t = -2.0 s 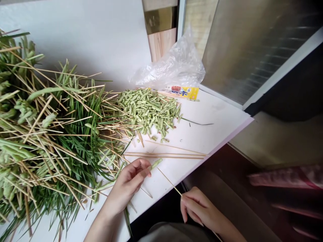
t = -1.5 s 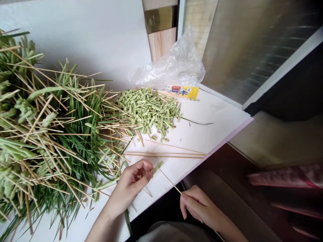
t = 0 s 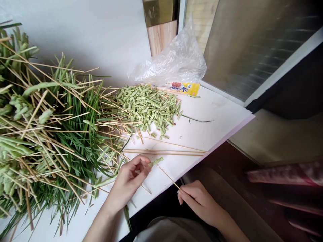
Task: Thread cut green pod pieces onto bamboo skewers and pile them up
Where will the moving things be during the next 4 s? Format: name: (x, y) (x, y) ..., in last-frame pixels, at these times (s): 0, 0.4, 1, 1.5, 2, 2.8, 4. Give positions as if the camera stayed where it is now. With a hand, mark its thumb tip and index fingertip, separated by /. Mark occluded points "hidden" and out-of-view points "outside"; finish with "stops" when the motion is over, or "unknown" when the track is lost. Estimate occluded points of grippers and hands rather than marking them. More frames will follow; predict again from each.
bamboo skewer: (176, 185) (177, 184) (177, 185) (177, 184) (176, 185) (177, 182) (178, 176)
long green pod piece: (156, 161) (157, 161) (158, 160) (160, 161) (162, 161) (171, 169) (168, 160)
left hand: (151, 166)/(150, 167) (152, 166)/(152, 164) (153, 164)/(150, 174) (154, 166)/(151, 177) (155, 168)/(155, 176) (162, 175)/(166, 177) (153, 165)/(156, 163)
right hand: (178, 190)/(185, 208) (178, 189)/(185, 207) (178, 189)/(185, 207) (178, 188)/(183, 205) (178, 190)/(181, 206) (177, 188)/(182, 205) (181, 183)/(180, 198)

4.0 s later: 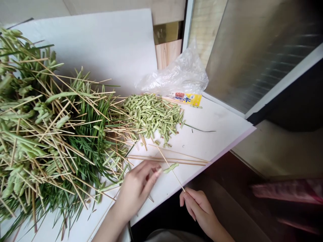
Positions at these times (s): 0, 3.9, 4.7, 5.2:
bamboo skewer: (181, 185) (188, 180) (193, 176) (196, 173)
long green pod piece: (172, 168) (175, 167) (182, 160) (186, 155)
short green pod piece: hidden (154, 146) (171, 161) (181, 152)
left hand: (157, 171)/(160, 169) (149, 156)/(151, 157) (168, 170)/(173, 170) (154, 156)/(155, 151)
right hand: (183, 191)/(182, 208) (197, 189)/(198, 201) unknown

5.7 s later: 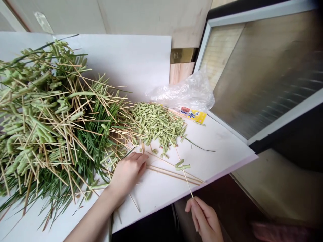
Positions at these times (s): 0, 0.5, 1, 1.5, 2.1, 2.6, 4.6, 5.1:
bamboo skewer: (190, 190) (190, 189) (192, 188) (189, 188) (186, 190) (183, 192) hidden hidden
long green pod piece: (183, 167) (184, 167) (185, 166) (183, 166) (177, 169) (174, 172) hidden hidden
short green pod piece: (180, 163) (180, 163) (182, 162) (179, 162) (173, 165) (171, 167) hidden hidden
short green pod piece: hidden hidden hidden hidden hidden (147, 167) (141, 160) (142, 160)
left hand: (144, 163)/(148, 162) (141, 146)/(143, 147) (144, 144)/(148, 143) (142, 145)/(144, 144) (147, 155)/(147, 156) (143, 172)/(145, 169) (136, 167)/(139, 164) (136, 167)/(139, 165)
right hand: (192, 199)/(186, 214) (194, 199)/(187, 213) (195, 199)/(187, 212) (193, 199)/(187, 212) (189, 200)/(185, 217) (185, 201)/(181, 219) unknown

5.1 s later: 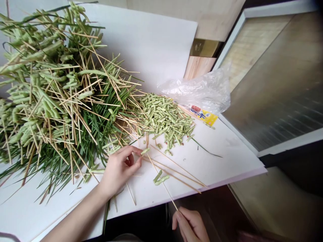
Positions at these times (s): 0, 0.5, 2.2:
left hand: (139, 158)/(142, 156) (140, 159)/(144, 158) (142, 163)/(141, 166)

